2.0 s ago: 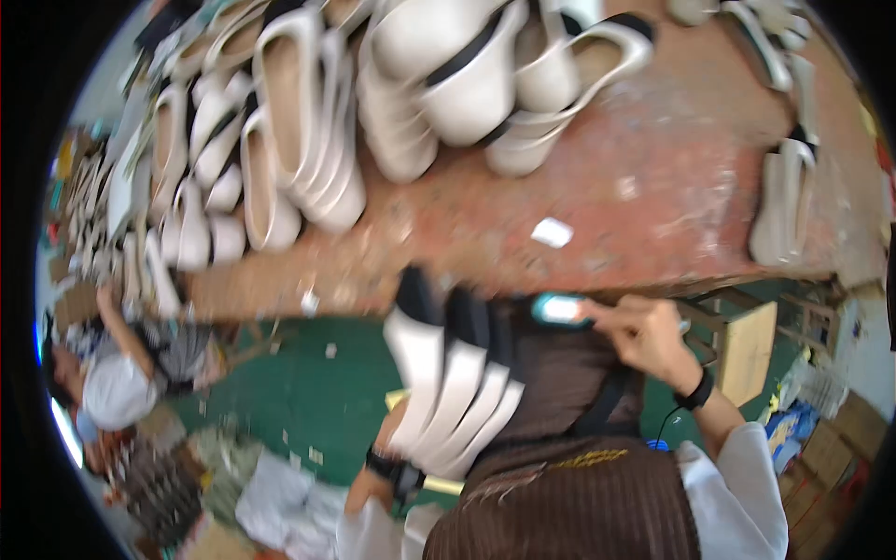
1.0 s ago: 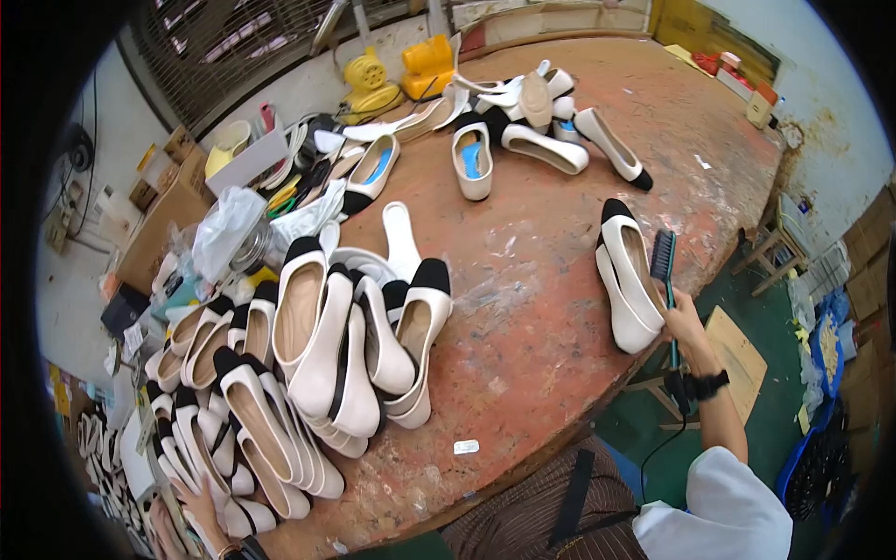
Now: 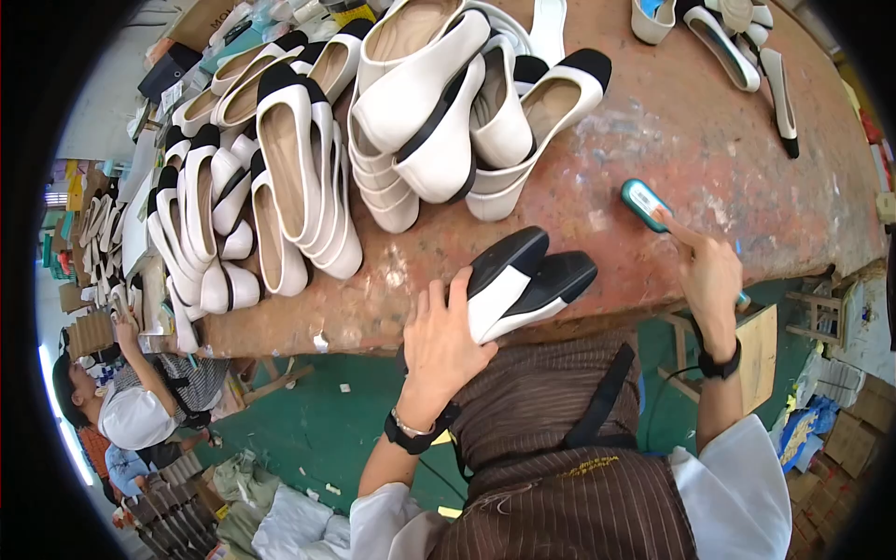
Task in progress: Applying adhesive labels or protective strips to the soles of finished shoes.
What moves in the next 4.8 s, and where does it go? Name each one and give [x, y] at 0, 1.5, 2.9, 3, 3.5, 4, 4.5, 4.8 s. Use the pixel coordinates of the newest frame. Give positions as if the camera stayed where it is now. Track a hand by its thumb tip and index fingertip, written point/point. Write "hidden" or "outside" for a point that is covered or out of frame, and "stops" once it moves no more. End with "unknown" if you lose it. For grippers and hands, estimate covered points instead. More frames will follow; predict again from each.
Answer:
teal shoe brush: [665, 221] [538, 313] [742, 160] stops
pair of cream flats with black toes: [515, 291] [501, 370] [172, 169] [176, 160] [176, 160] [183, 162] stops
left hand: [484, 338]/[464, 270] [494, 416]/[500, 357] [206, 211]/[167, 192] [206, 213]/[167, 189] [203, 226]/[168, 193] [204, 218]/[171, 187] stops
right hand: [673, 261]/[652, 227] [594, 285]/[574, 276] [730, 124]/[731, 116] outside outside outside outside unknown

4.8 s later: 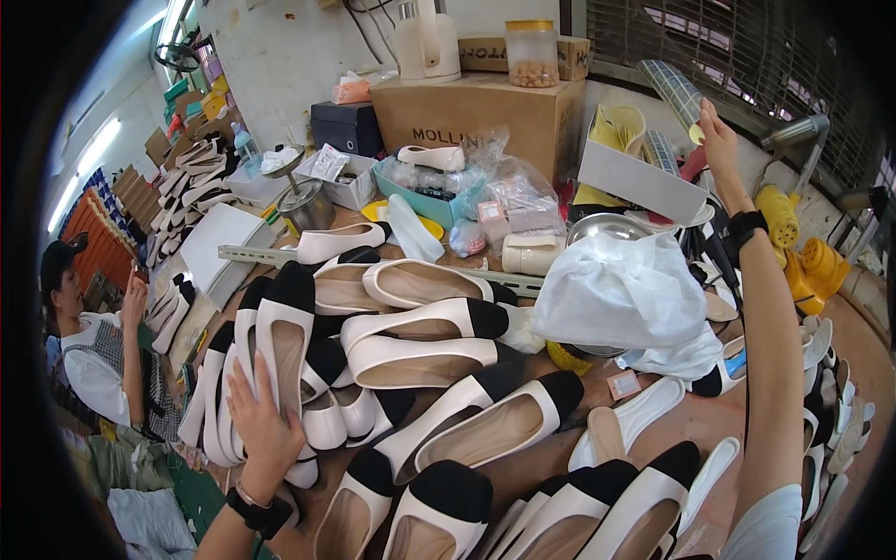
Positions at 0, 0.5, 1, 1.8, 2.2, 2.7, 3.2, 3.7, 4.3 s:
pair of cream flats with black toes: [284, 336] [269, 369] stops
sheet of silver stickers with yellow backing: [675, 95] [829, 490] hidden hidden hidden hidden hidden outside outside
left hand: [281, 416]/[255, 355] [304, 439]/[249, 369] unknown

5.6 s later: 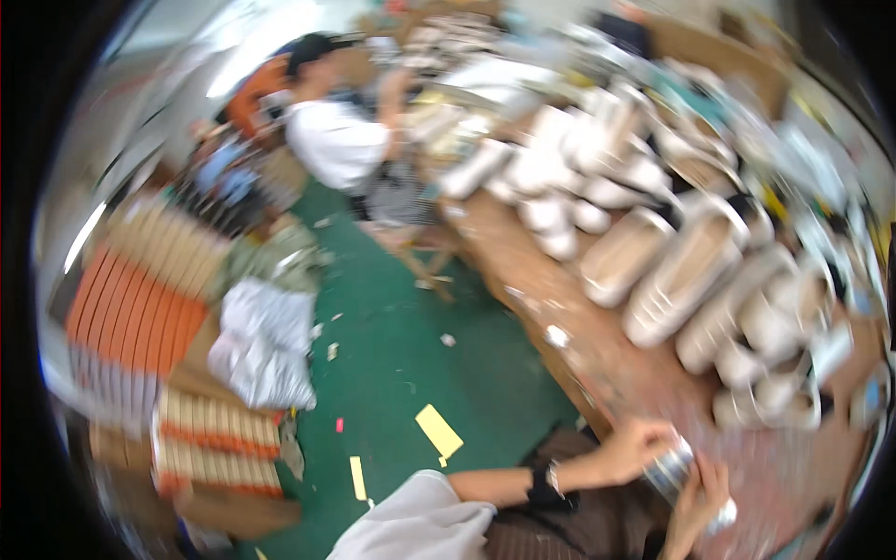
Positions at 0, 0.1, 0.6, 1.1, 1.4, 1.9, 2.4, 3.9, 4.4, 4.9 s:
sheet of silver stickers with yellow backing: [682, 479] [661, 475] [655, 456] [651, 465] [653, 467] [652, 460] [649, 443] hidden [675, 431] [726, 453]
left hand: [672, 442]/[668, 445] [674, 441]/[669, 440] [679, 416]/[667, 420] [676, 420]/[667, 426] [676, 422]/[668, 427] [675, 431]/[675, 431] [670, 426]/[672, 428] [679, 429]/[680, 427] [681, 428]/[691, 414] [649, 336]/[662, 308]
right hand: [695, 466]/[701, 448] [690, 459]/[696, 444] [699, 446]/[704, 432] [690, 453]/[696, 443] [689, 452]/[697, 440] [684, 446]/[692, 434] [684, 443]/[690, 432] [679, 444]/[699, 422] [686, 444]/[722, 422] [705, 467]/[750, 443]

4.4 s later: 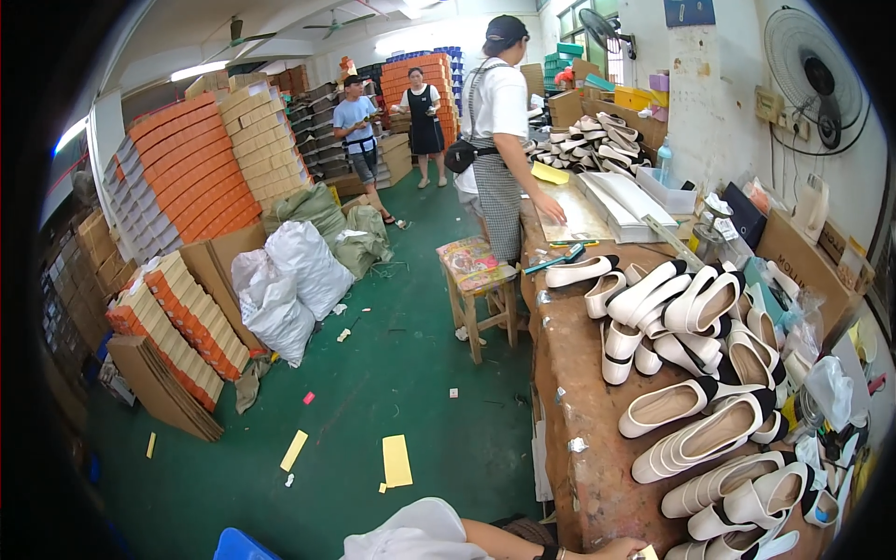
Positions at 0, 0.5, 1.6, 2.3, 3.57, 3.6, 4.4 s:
sheet of silver stickers with yellow backing: [645, 553] outside stops
cream flat with black toe: [668, 406] [668, 406] [635, 429] [696, 223] hidden hidden hidden
cream flat with black toe: [718, 426] [718, 426] [718, 426] [718, 426] [667, 491] [661, 500] [618, 540]
small silver sticker: hidden hidden hidden hidden [757, 533] [758, 521] [730, 531]
left hand: outside/[646, 556] [652, 480]/[675, 462] [624, 424]/[630, 417] [684, 248]/[679, 235] [650, 461]/[673, 475] [643, 468]/[666, 485] [585, 516]/[607, 521]
right hand: outside outside outside outside outside/[753, 536] outside/[753, 529] [624, 557]/[739, 536]

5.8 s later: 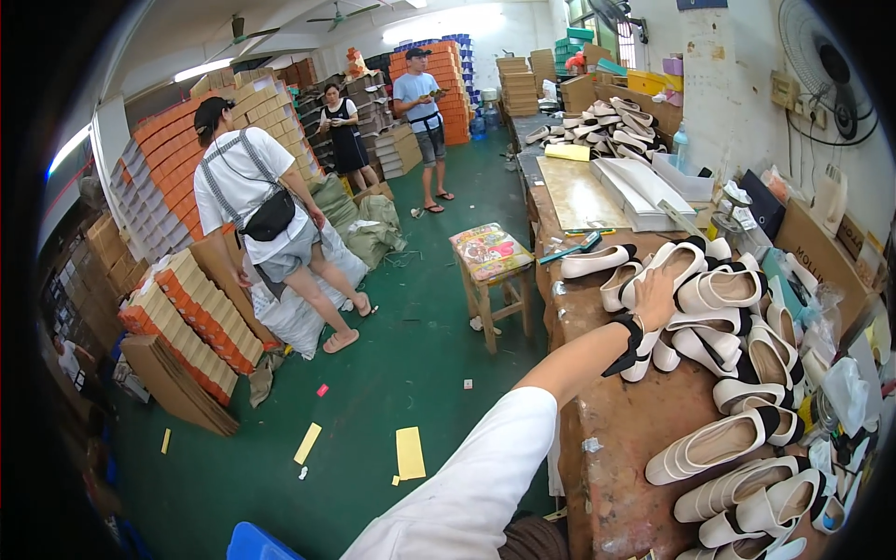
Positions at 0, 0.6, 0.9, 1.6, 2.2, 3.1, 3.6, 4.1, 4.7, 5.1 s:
cream flat with black toe: [717, 441] [734, 432] [730, 408] [640, 545] [677, 273] [695, 246] stops
left hand: [675, 302]/[674, 274] [708, 460]/[706, 448] [712, 417]/[717, 417] [622, 522]/[630, 530] [653, 283]/[653, 263] outside outside outside outside outside
right hand: outside outside outside outside/[696, 537] outside outside outside outside outside outside

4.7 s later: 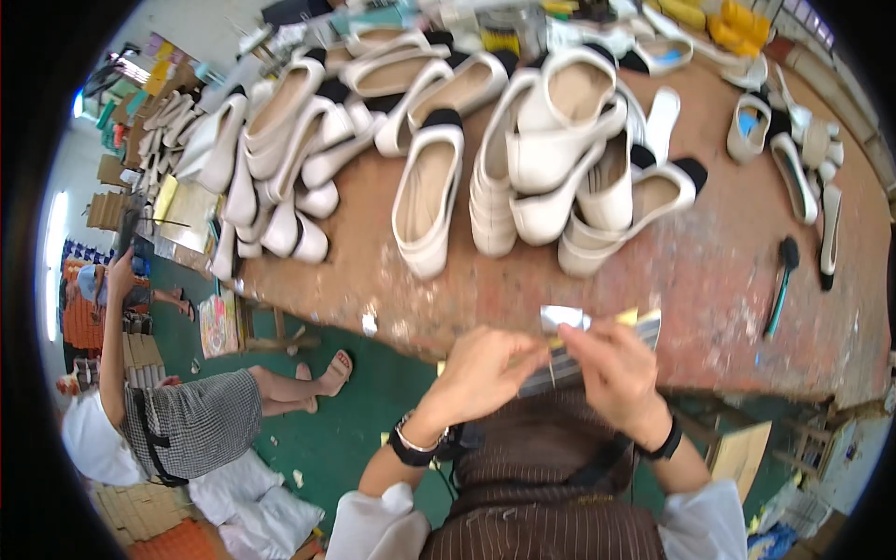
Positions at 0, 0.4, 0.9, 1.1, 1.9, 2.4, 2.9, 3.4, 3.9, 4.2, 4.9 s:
sheet of silver stickers with yellow backing: [560, 358] [552, 373] [568, 369] [584, 355] [611, 292] stops
pair of cream flats with black toes: [566, 118] [566, 118] [566, 118] [566, 118] [569, 112] [530, 137] [519, 269] [504, 278] [246, 81] [212, 114] [237, 83]
cream flat with black toe: [552, 199] [552, 199] [552, 199] [552, 199] [552, 199] [552, 199] [552, 199] [552, 199] [552, 199] [552, 199] [504, 240]
small silver sticker: [563, 318] [561, 335] hidden hidden hidden hidden [637, 193] [676, 231] [694, 250] [700, 258] [591, 293]
small silver sticker: hidden hidden [576, 349] [609, 332] [694, 326] [682, 315] [620, 311] [554, 312] hidden hidden hidden
left hand: [544, 360]/[544, 348] [551, 360]/[556, 357] [563, 352]/[569, 355] [586, 331]/[596, 335] [567, 145]/[535, 142] [512, 182]/[508, 160] [426, 339]/[474, 271] [433, 373]/[474, 296] [272, 148]/[269, 133] [238, 116]/[231, 118] [393, 301]/[436, 269]
right hand: [585, 352]/[568, 325] [587, 363]/[565, 338] [600, 364]/[581, 344] [621, 358]/[611, 336] [693, 333]/[733, 290] [693, 319]/[744, 267] [606, 311]/[660, 203] [539, 359]/[656, 155] [676, 259]/[715, 213] [697, 291]/[710, 258] [596, 313]/[594, 236]

